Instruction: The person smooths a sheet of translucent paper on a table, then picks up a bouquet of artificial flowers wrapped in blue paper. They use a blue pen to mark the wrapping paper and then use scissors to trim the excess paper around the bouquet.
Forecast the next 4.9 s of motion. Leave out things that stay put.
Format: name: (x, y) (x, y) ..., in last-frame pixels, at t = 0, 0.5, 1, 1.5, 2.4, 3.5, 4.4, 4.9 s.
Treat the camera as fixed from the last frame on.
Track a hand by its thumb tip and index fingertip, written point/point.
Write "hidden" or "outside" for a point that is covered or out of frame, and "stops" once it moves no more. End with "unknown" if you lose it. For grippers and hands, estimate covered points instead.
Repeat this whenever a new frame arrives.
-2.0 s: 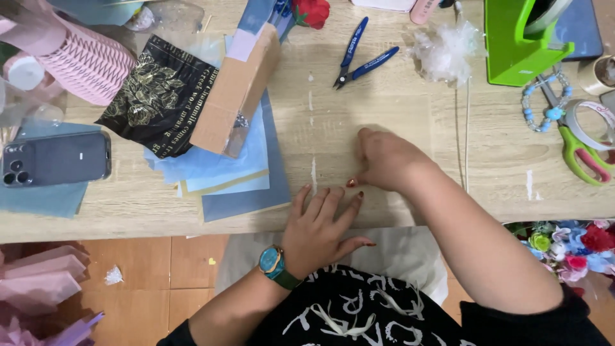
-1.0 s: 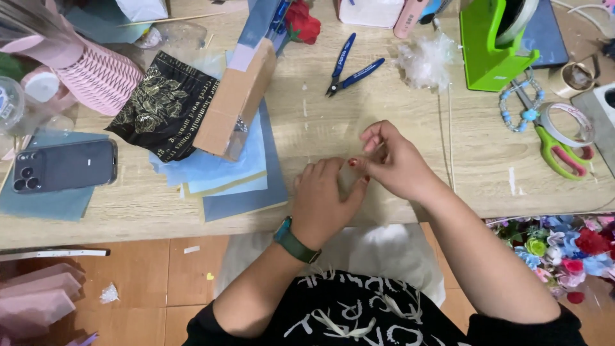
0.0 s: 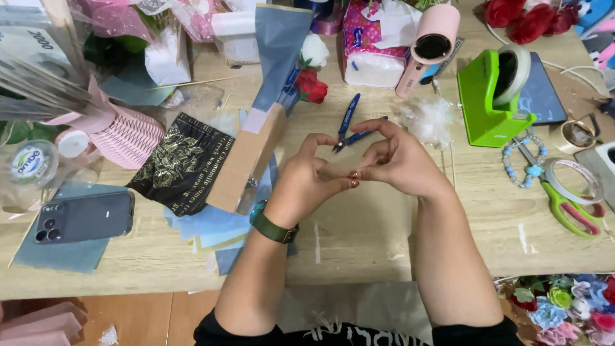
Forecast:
translucent paper sheet: (365, 210) (361, 217) (362, 209) (363, 212) (363, 217) (365, 217) (357, 200) (357, 194)
left hand: (347, 184)/(334, 146) (346, 193)/(334, 159) (343, 189)/(329, 155) (347, 193)/(335, 157) (351, 201)/(337, 161) (348, 201)/(335, 164) (346, 181)/(334, 150) (344, 185)/(328, 149)
right hand: (352, 181)/(349, 132) (360, 172)/(360, 128) (382, 137)/(371, 114) (354, 174)/(357, 131) (357, 186)/(357, 146) (359, 173)/(362, 133) (367, 183)/(362, 137) (378, 173)/(375, 130)

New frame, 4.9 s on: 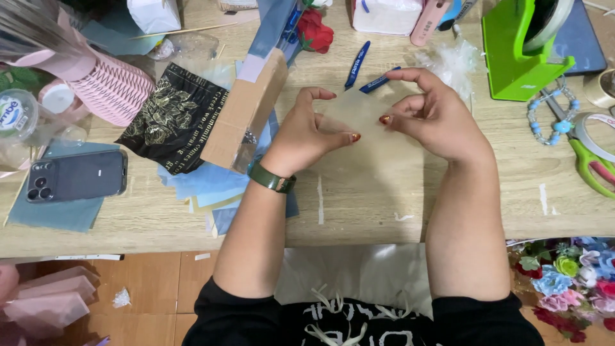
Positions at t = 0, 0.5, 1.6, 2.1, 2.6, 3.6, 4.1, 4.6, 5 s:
translucent paper sheet: (365, 149) (378, 160) (364, 83) (359, 54) (358, 55) (352, 62) (356, 63) (362, 56) (364, 71)
left hand: (350, 139)/(333, 99) (364, 161)/(347, 108) (338, 100)/(327, 81) (324, 86)/(316, 71) (335, 98)/(326, 79) (321, 95)/(322, 79) (322, 97)/(323, 78) (329, 96)/(329, 81) (330, 97)/(330, 82)
right hand: (389, 125)/(387, 76) (377, 137)/(376, 83) (432, 65)/(456, 39) (373, 93)/(373, 85) (400, 89)/(403, 46) (401, 83)/(421, 38) (392, 86)/(419, 40) (398, 80)/(423, 41) (438, 58)/(431, 42)

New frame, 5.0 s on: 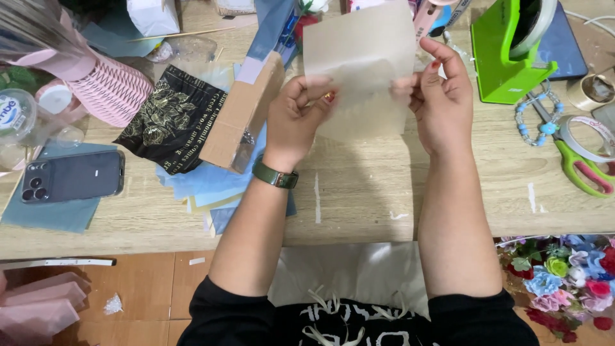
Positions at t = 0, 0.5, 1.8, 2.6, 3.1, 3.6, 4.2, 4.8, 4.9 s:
translucent paper sheet: (359, 73) (354, 68) (177, 135) (189, 147) (165, 148) (222, 119) (209, 75) stops
blue-wrapped flower bouquet with cardboard base: (261, 71) (261, 71) (261, 71) (319, 84) (321, 80) (321, 80) (321, 80) (321, 80) (322, 72)
black paper with gold rose print: (173, 119) (173, 119) (173, 119) (173, 119) (208, 103) (202, 21) (219, 121) (217, 117) (217, 117)
left hand: (327, 99)/(327, 84) (327, 98)/(326, 81) (135, 148)/(96, 138) (142, 158)/(116, 141) (123, 160)/(84, 166) (163, 114)/(152, 103) (188, 134)/(172, 126) (281, 102)/(243, 69) (311, 86)/(285, 62)
right hand: (430, 61)/(423, 46) (390, 88)/(407, 60) (279, 144)/(252, 124) (348, 129)/(315, 145) (248, 108)/(255, 101) outside (251, 91)/(259, 66) (340, 67)/(351, 46) (350, 66)/(346, 43)

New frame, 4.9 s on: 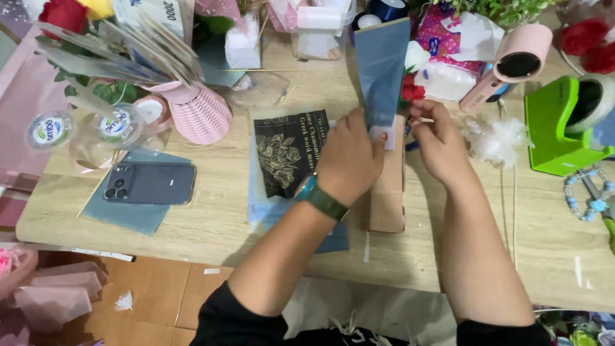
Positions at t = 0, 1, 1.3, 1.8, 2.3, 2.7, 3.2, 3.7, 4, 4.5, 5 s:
blue-wrapped flower bouquet with cardboard base: (388, 123) (392, 125) (381, 120) (371, 121) (371, 121) (376, 122) (375, 123) (381, 107) (398, 118) (384, 120) (398, 119)
left hand: (382, 137)/(360, 112) (396, 144)/(371, 126) (405, 133)/(361, 118) (387, 136)/(349, 121) (384, 138)/(348, 119) (389, 139)/(356, 123) (389, 137)/(357, 123) (369, 127)/(350, 110) (389, 134)/(373, 111) (409, 147)/(364, 116) (384, 135)/(355, 111)
right hand: (417, 124)/(415, 102) (412, 130)/(408, 122) (417, 122)/(414, 122) (425, 114)/(421, 115) (433, 113)/(447, 100) (514, 118)/(532, 112) (517, 112)/(516, 120) (458, 108)/(475, 92) (434, 120)/(434, 104) (444, 112)/(445, 113) (469, 114)/(426, 109)

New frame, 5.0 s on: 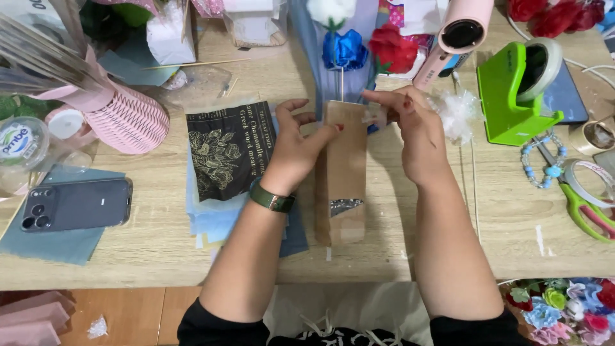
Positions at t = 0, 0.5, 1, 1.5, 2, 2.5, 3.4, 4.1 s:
blue-wrapped flower bouquet with cardboard base: (346, 108) (351, 116) (329, 118) (316, 117) (326, 112) (327, 115) (325, 101) (335, 103)
left hand: (332, 126)/(300, 103) (351, 137)/(332, 119) (360, 138)/(342, 117) (362, 127)/(329, 119) (345, 126)/(336, 98) (356, 124)/(335, 111) (331, 92)/(325, 98) (347, 124)/(327, 95)
right hand: (411, 96)/(370, 94) (374, 109)/(382, 98) (371, 132)/(363, 121) (423, 90)/(419, 89) (497, 73)/(469, 110) (463, 91)/(456, 91) (342, 143)/(361, 92) (356, 121)/(367, 92)

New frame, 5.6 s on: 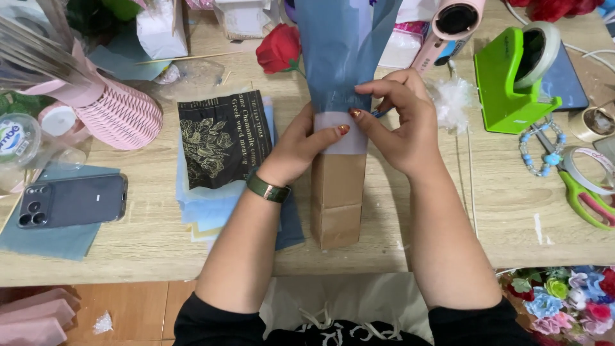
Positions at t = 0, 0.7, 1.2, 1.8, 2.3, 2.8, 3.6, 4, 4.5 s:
blue-wrapped flower bouquet with cardboard base: (341, 108) (343, 115) (334, 108) (338, 108) (344, 107) (335, 107) (339, 120) stops
left hand: (347, 125)/(346, 98) (334, 129)/(331, 119) (321, 119)/(330, 98) (336, 116)/(327, 91) (327, 103)/(321, 83) (336, 113)/(320, 80) (344, 140)/(344, 95) (341, 137)/(340, 95) (347, 139)/(346, 93)
right hand: (353, 110)/(359, 86) (365, 105)/(364, 105) (364, 118)/(381, 72) (349, 122)/(351, 70) (343, 118)/(370, 75) (347, 112)/(356, 97) (362, 112)/(362, 119) (372, 112)/(366, 97) (359, 123)/(356, 119)

